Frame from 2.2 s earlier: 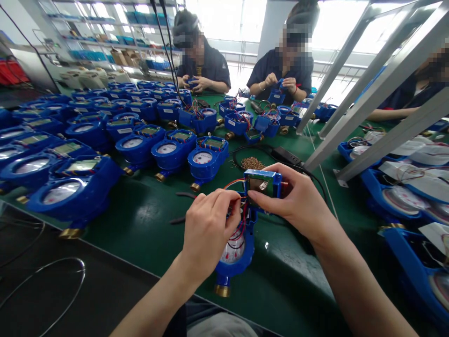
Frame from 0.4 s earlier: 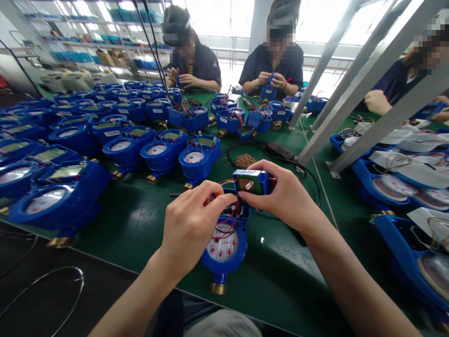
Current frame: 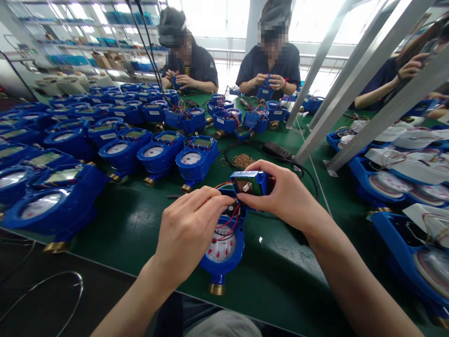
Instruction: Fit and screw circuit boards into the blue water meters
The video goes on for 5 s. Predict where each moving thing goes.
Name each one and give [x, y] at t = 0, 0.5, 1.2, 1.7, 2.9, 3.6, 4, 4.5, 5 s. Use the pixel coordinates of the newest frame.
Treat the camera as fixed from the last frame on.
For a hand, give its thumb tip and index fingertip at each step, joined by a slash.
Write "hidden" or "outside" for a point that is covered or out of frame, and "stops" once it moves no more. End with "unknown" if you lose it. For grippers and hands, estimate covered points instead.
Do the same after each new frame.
green LCD circuit board in blue tray: [250, 183] [249, 185] [248, 186] [248, 186] [249, 183] [246, 186] [247, 185] [249, 183] [239, 194]
left hand: [224, 205]/[232, 201] [225, 206]/[232, 204] [226, 207]/[225, 209] [227, 207]/[234, 207] [227, 208]/[231, 212] [229, 204]/[227, 209] [227, 201]/[229, 206] [224, 201]/[228, 206] [219, 196]/[221, 201]
right hand: [239, 195]/[243, 179] [239, 197]/[243, 181] [237, 198]/[241, 183] [237, 198]/[242, 182] [238, 191]/[243, 179] [232, 195]/[239, 182] [235, 194]/[240, 182] [237, 192]/[241, 181] [227, 202]/[222, 177]

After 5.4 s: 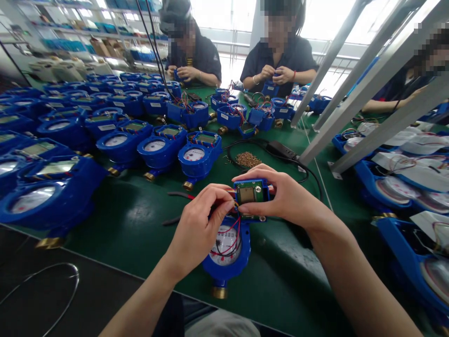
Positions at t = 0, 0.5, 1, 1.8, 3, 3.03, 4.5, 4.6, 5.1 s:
green LCD circuit board in blue tray: [251, 198] [248, 201] [247, 202] [247, 203] stops
right hand: [239, 210]/[234, 182] [236, 208]/[227, 184] [235, 208]/[231, 186] [233, 207]/[231, 186] [230, 210]/[231, 188] stops

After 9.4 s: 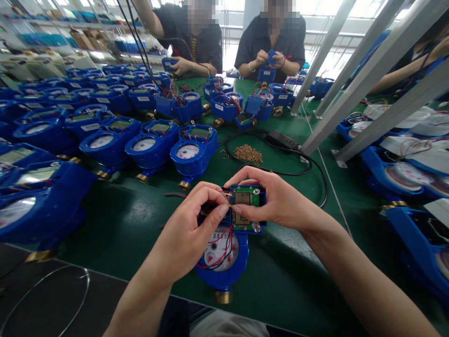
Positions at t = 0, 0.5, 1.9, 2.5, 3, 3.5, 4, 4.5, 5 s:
left hand: [226, 202]/[227, 209] [226, 204]/[226, 212] [226, 203]/[225, 212] [227, 204]/[224, 212] [227, 204]/[223, 213] stops

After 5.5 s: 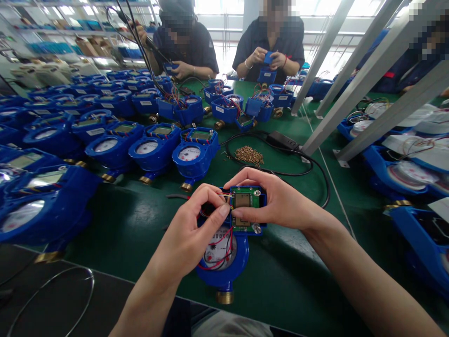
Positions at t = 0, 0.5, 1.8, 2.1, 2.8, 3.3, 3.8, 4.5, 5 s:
green LCD circuit board in blue tray: [248, 210] [248, 209] [249, 210] [249, 210] [250, 211] [253, 211] [253, 214] [258, 211] [256, 199]
blue water meter with white dial: [222, 247] [222, 247] [222, 247] [222, 247] [225, 248] [229, 249] [227, 249] [231, 243] [231, 243]
left hand: [228, 203]/[225, 214] [228, 203]/[225, 214] [227, 206]/[228, 216] [227, 205]/[227, 216] [225, 205]/[226, 214] [232, 197]/[230, 206] [230, 202]/[227, 216] [242, 206]/[247, 177] [244, 214]/[249, 173]
right hand: [231, 216]/[227, 191] [234, 218]/[228, 191] [234, 217]/[231, 193] [233, 216]/[229, 191] [233, 217]/[230, 193] [235, 217]/[229, 193] [235, 222]/[227, 197] [243, 222]/[235, 183] [245, 216]/[224, 168]

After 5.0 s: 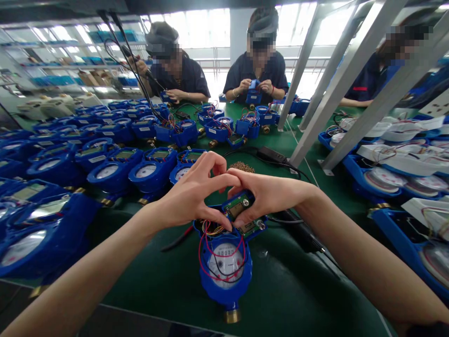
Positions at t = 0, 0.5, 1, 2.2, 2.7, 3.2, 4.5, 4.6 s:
green LCD circuit board in blue tray: [244, 213] [245, 209] [234, 197] [227, 201] [227, 201] [227, 199] stops
left hand: [235, 228]/[237, 190] [237, 228]/[247, 190] [235, 211]/[230, 180] [229, 213]/[221, 187] [230, 214]/[219, 186] [230, 209]/[218, 185] [228, 209]/[212, 191] [229, 211]/[214, 191]
right hand: [235, 229]/[215, 188] [255, 232]/[219, 169] [256, 165]/[256, 154] [237, 211]/[228, 212] [239, 208]/[234, 205] [254, 207]/[251, 201] [252, 196]/[252, 188] [243, 201]/[250, 190]

